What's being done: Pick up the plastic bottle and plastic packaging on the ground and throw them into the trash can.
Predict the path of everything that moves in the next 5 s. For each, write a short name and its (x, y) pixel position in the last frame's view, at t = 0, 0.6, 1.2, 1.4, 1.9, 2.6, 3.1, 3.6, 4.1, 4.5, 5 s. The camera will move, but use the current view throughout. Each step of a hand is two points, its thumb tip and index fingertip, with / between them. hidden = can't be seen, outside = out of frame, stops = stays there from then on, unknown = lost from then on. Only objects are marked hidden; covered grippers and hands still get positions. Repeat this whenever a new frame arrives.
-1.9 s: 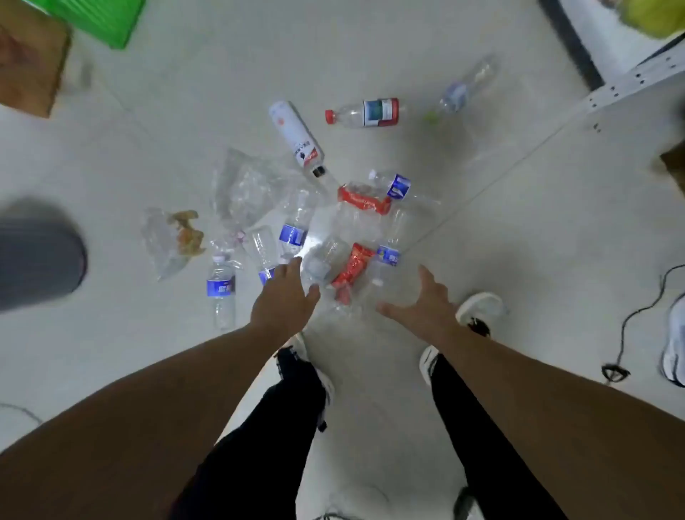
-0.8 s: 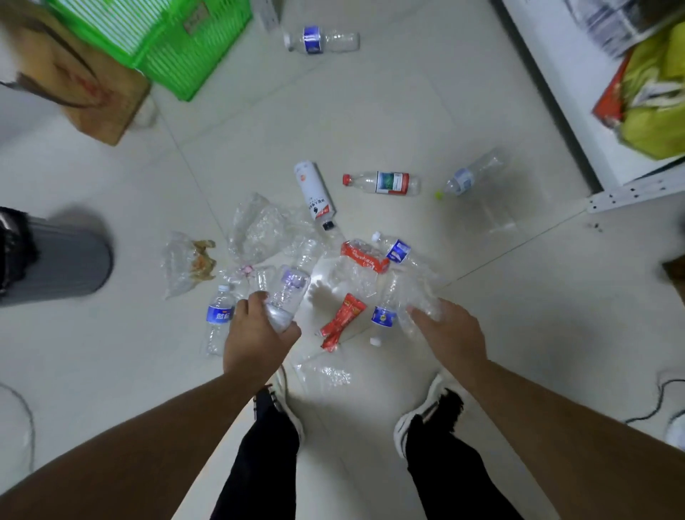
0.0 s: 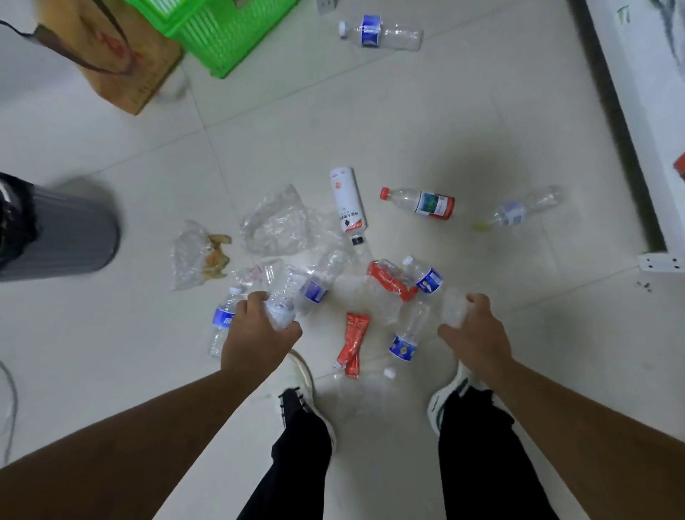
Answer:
clear bottle with blue cap: (281, 306) (331, 251) (269, 305) (211, 334) outside hidden hidden hidden outside outside outside
blue-label water bottle: (430, 282) (427, 282) (449, 291) (431, 328) hidden hidden hidden hidden outside outside hidden
clear plastic packaging: (454, 310) (472, 338) (500, 382) (497, 498) hidden hidden hidden hidden outside hidden hidden
left hand: (295, 325)/(268, 296) (351, 262)/(329, 250) (294, 325)/(263, 302) (217, 383)/(179, 329) unknown
right hand: (441, 330)/(461, 307) (411, 294)/(436, 285) (423, 314)/(473, 282) (372, 373)/(454, 319) unknown

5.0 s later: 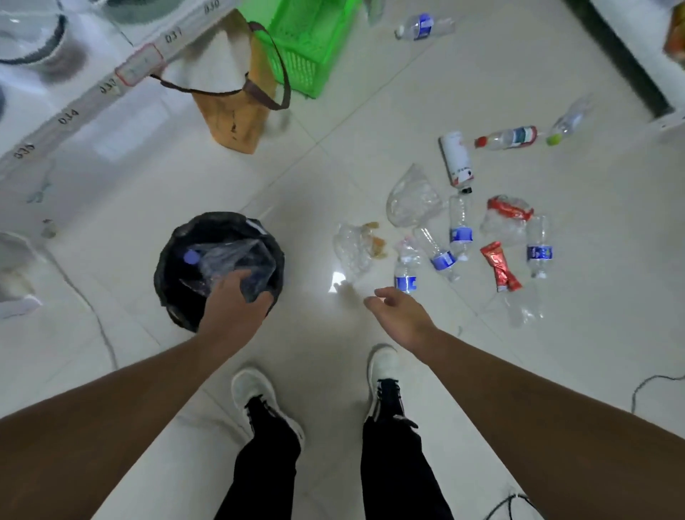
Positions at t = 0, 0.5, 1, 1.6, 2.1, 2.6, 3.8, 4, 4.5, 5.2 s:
plastic bag with orange stains: (359, 247) (359, 247) (359, 247) (384, 253) (437, 227) (413, 210) (463, 204) (372, 254) (153, 359) (219, 302)
blue-label water bottle: (406, 281) (406, 281) (402, 283) (463, 319) (535, 294) (487, 260) (569, 189) (499, 215) (291, 281) (234, 261)
crumpled clear plastic bag: (413, 197) (413, 197) (413, 197) (413, 197) (413, 197) (413, 197) (455, 152) (352, 201) (86, 342) (180, 274)
red snack wrapper: (500, 266) (500, 266) (500, 266) (500, 266) (500, 266) (500, 266) (613, 165) (539, 191) (304, 252) (242, 245)
left hand: (265, 296)/(257, 300) (394, 297)/(364, 258) (377, 262)/(370, 229) (374, 250)/(385, 238) (430, 218)/(435, 208) (412, 203)/(411, 197) (449, 206)/(441, 194) (355, 257)/(343, 251) (141, 378)/(125, 376) (210, 294)/(202, 284)
right hand: (367, 295)/(372, 290) (467, 323)/(478, 313) (391, 286)/(415, 280) (454, 323)/(473, 318) (532, 301)/(554, 293) (481, 262)/(500, 255) (578, 208)/(599, 189) (501, 244)/(507, 222) (258, 331)/(281, 294) (223, 275)/(242, 270)

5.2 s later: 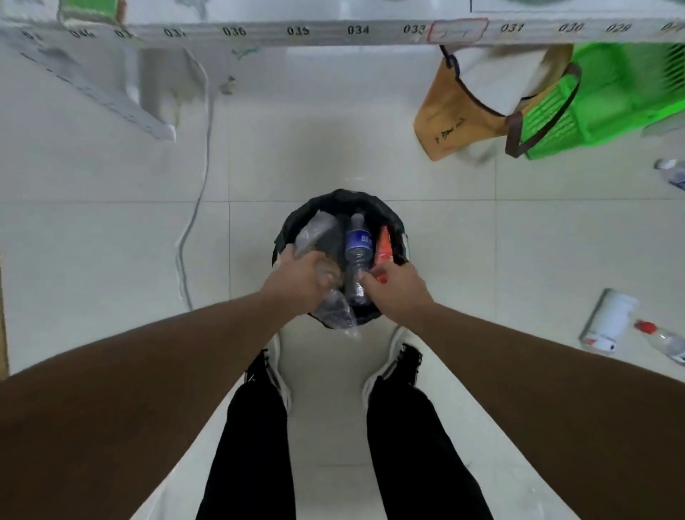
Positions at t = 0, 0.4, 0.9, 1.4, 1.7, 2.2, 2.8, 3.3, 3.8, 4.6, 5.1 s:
small clear plastic wrapper: (551, 503) (551, 503) (551, 503) (551, 503) (551, 503) (551, 503) (553, 497) outside hidden hidden hidden
blue-label water bottle: (509, 378) (509, 378) (509, 378) (509, 378) (509, 378) (509, 378) (509, 378) (509, 378) (509, 378) (568, 408) outside
blue-label water bottle: (616, 466) (616, 466) (616, 466) (616, 466) (616, 466) (616, 466) (616, 466) (616, 466) (616, 466) (670, 489) outside
left hand: (329, 276)/(325, 257) (321, 251)/(320, 221) (420, 286)/(437, 244) (555, 502)/(576, 440) outside/(620, 491) (585, 487)/(583, 414) (487, 386)/(492, 373) (582, 443)/(578, 418) (607, 441)/(589, 413) (581, 424)/(550, 396) outside
right hand: (358, 276)/(371, 280) (395, 282)/(413, 274) (491, 382)/(520, 361) outside outside outside (535, 489)/(548, 492) outside outside (650, 485)/(672, 491) outside

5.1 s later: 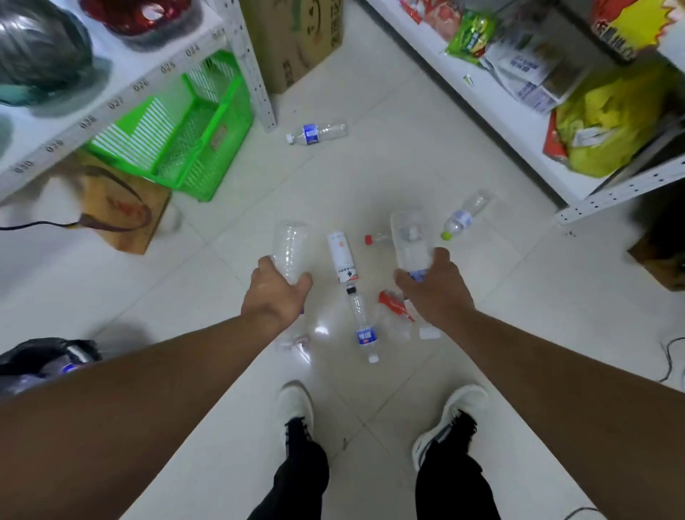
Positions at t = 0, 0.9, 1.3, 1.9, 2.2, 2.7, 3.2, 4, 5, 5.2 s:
blue-label water bottle: (289, 268) (70, 511) outside (22, 425) (34, 428) stops
blue-label water bottle: (415, 268) (209, 378) (27, 453) (50, 393) (58, 390) stops
white bottle with black cap: (342, 259) (342, 259) (342, 259) (342, 259) (342, 259) (342, 259) (342, 259) (342, 259) (332, 255) (337, 239)
red and clear plastic packaging: (394, 311) (394, 311) (394, 311) (394, 311) (394, 311) (394, 311) (394, 311) (394, 311) (405, 311) (427, 298)
left hand: (306, 275)/(280, 269) (52, 493)/(61, 497) outside outside outside outside (74, 373)/(82, 341) (293, 350)/(290, 309) (316, 263)/(327, 243) (323, 253)/(331, 228)
right hand: (398, 272)/(428, 257) (160, 400)/(201, 373) outside/(5, 464) outside/(46, 372) (16, 380)/(38, 368) (40, 370)/(93, 329) (192, 394)/(242, 361) (415, 412)/(444, 392) (411, 316)/(418, 308) (433, 301)/(440, 286)

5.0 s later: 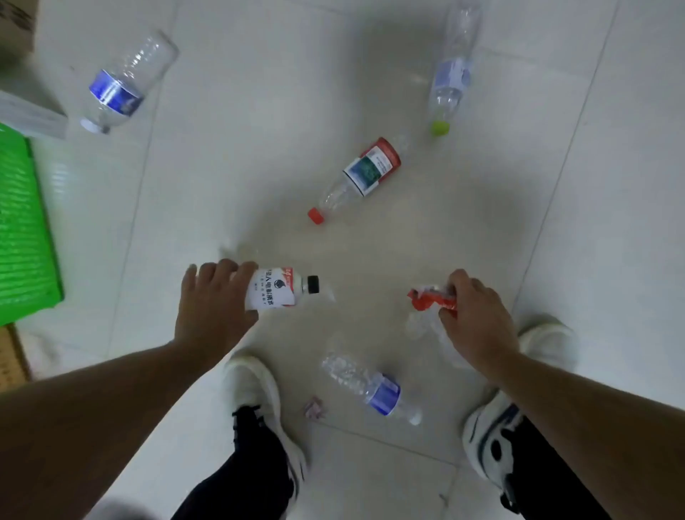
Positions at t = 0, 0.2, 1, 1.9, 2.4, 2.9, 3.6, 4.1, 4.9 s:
white bottle with black cap: (268, 288) (240, 284) (66, 163) (150, 111) outside outside hidden outside outside
red and clear plastic packaging: (432, 309) (463, 295) (386, 209) (296, 128) outside outside hidden outside outside
clear bottle with red cap: (358, 180) (358, 180) (358, 180) (308, 99) outside outside hidden outside outside
left hand: (249, 319)/(246, 275) (229, 332)/(214, 275) (71, 229)/(25, 179) (158, 153)/(127, 130) outside outside unknown
right hand: (446, 312)/(451, 293) (478, 296)/(478, 258) (400, 204)/(395, 69) (297, 117)/(313, 81) outside unknown

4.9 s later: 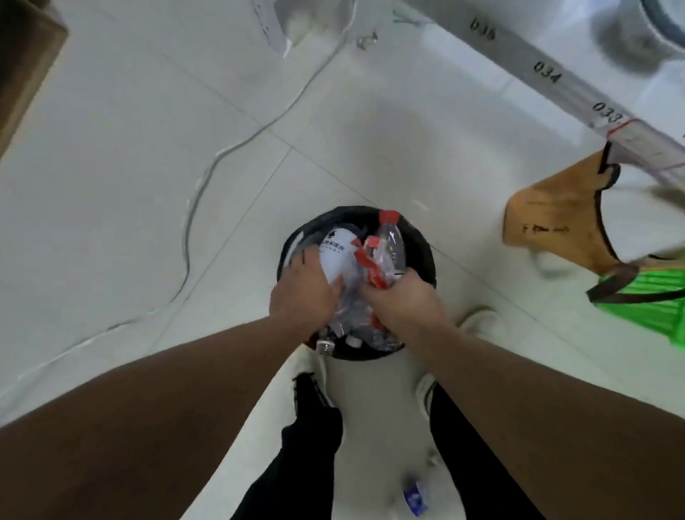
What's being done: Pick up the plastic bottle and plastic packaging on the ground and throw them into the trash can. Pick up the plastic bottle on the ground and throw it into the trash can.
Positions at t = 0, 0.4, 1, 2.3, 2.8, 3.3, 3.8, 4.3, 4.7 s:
white bottle with black cap: (336, 255) (341, 251) (348, 269) hidden hidden hidden hidden hidden hidden
red and clear plastic packaging: (370, 273) (377, 283) (400, 294) (400, 294) (400, 294) hidden hidden hidden hidden
clear bottle with red cap: (391, 252) (404, 255) (410, 269) (410, 269) (410, 269) hidden hidden hidden hidden
blue-label water bottle: (413, 495) (413, 495) (413, 495) (413, 495) (413, 495) (427, 478) outside outside outside
small pink and clear wrapper: hidden hidden hidden (430, 448) (430, 448) (430, 448) (430, 448) (430, 448) (438, 461)
left hand: (341, 274)/(312, 244) (334, 259)/(321, 232) (351, 279)/(351, 229) outside outside (443, 469)/(460, 450) outside/(492, 515) (441, 516)/(460, 510) (440, 480)/(444, 480)
right hand: (358, 281)/(391, 290) (370, 301)/(422, 287) (461, 388)/(506, 359) outside outside (422, 496)/(442, 508) outside outside outside

